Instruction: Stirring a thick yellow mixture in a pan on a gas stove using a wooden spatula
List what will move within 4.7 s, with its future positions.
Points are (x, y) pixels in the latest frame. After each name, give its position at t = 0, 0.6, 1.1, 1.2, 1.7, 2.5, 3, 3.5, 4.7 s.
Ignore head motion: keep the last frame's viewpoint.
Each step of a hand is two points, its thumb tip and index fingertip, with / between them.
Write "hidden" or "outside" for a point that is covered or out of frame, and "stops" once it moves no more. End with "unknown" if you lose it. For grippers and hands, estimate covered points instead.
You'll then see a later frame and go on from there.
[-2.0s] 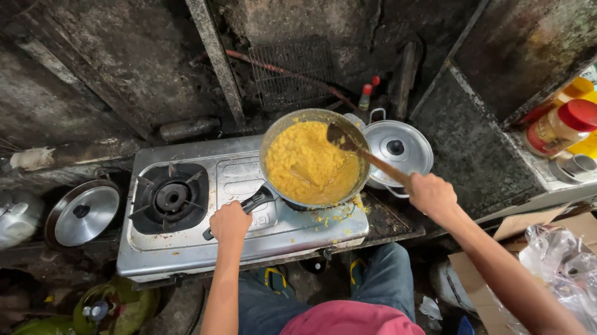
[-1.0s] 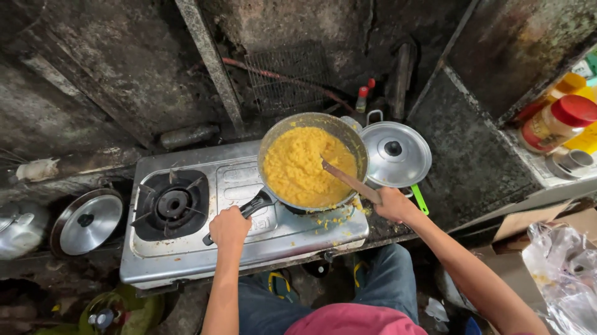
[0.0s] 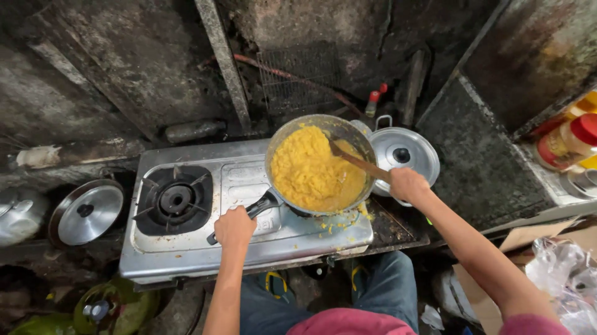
wooden spatula: (360, 163) (355, 171) (366, 171) (366, 153) (393, 170) (349, 203) (336, 183) (373, 172) (348, 192)
right hand: (396, 183)/(396, 183) (391, 194)/(389, 183) (425, 186)/(420, 181) (423, 166)/(420, 164) (442, 187)/(442, 180) (367, 228)/(367, 228) (355, 220)/(347, 224) (410, 209)/(414, 200) (375, 220)/(372, 205)

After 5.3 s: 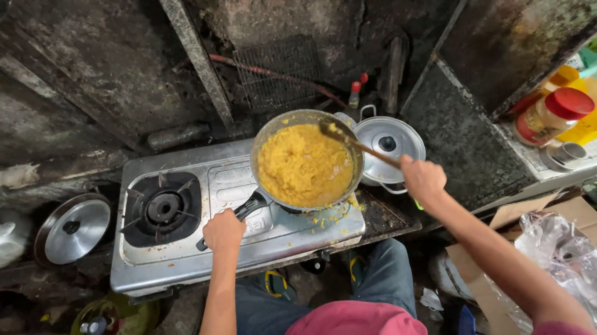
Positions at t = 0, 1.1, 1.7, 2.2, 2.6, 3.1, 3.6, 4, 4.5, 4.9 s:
wooden spatula: (366, 149) (340, 183) (340, 171) (337, 183) (371, 155) (377, 183) (334, 199) (322, 191) (325, 184) (371, 164)
right hand: (413, 172)/(410, 170) (392, 217)/(387, 207) (369, 191)/(365, 180) (375, 204)/(371, 195) (420, 180)/(414, 173) (421, 196)/(421, 196) (356, 223)/(354, 221) (342, 225)/(343, 223) (348, 220)/(337, 222) (410, 202)/(411, 190)

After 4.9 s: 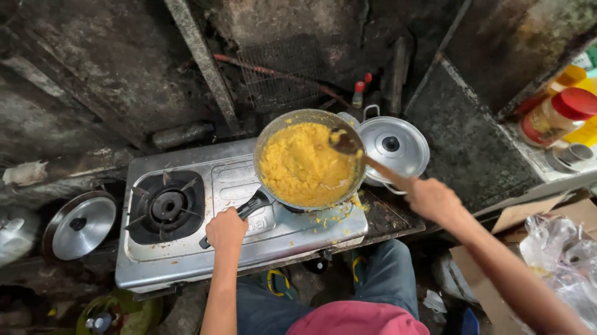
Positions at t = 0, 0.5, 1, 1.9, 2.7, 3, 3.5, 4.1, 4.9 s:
wooden spatula: (373, 164) (347, 190) (327, 198) (330, 190) (368, 174) (382, 148) (354, 147) (377, 144) (366, 175)
right hand: (412, 202)/(413, 190) (379, 211)/(372, 204) (349, 231)/(345, 228) (357, 243)/(347, 236) (419, 195)/(425, 190) (430, 164)/(434, 167) (386, 157)/(392, 153) (431, 153)/(428, 153) (400, 197)/(401, 185)

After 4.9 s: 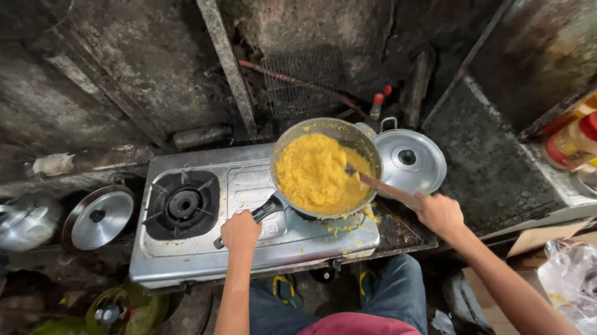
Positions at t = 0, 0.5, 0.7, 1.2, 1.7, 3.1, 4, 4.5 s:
wooden spatula: (382, 187) (393, 161) (386, 164) (369, 182) (392, 159) (380, 169) (386, 161) (380, 185)
right hand: (417, 211)/(419, 200) (442, 178)/(441, 178) (428, 182)/(427, 180) (403, 203)/(404, 201) (443, 178)/(440, 177) (415, 187)/(416, 191) (426, 184)/(425, 181) (428, 207)/(430, 208)

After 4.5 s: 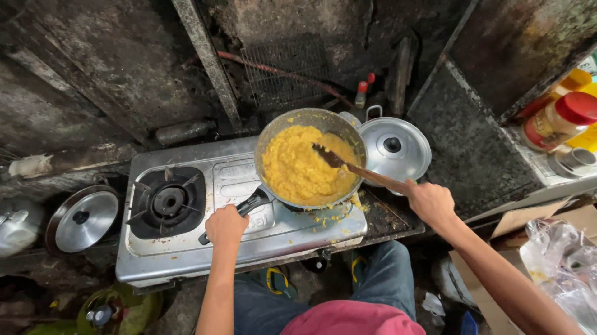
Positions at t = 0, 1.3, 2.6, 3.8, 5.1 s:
wooden spatula: (364, 173) (364, 148) (369, 147) (329, 192) (377, 171)
right hand: (411, 193)/(414, 194) (404, 170)/(403, 164) (411, 152)/(410, 155) (343, 221)/(342, 230) (423, 182)/(421, 178)

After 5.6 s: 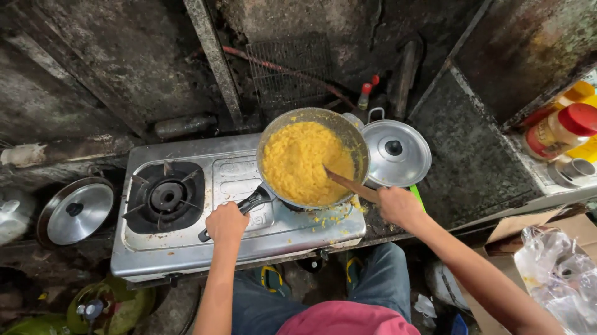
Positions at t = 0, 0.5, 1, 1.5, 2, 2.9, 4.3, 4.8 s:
wooden spatula: (352, 185) (335, 195) (337, 176) (381, 158) (353, 197) (325, 186) (389, 161) (357, 161)
right hand: (387, 204)/(388, 203) (350, 221)/(355, 216) (354, 210)/(349, 221) (427, 182)/(430, 180) (388, 214)/(391, 211) (343, 218)/(346, 228) (431, 190)/(433, 190) (392, 185)/(393, 180)

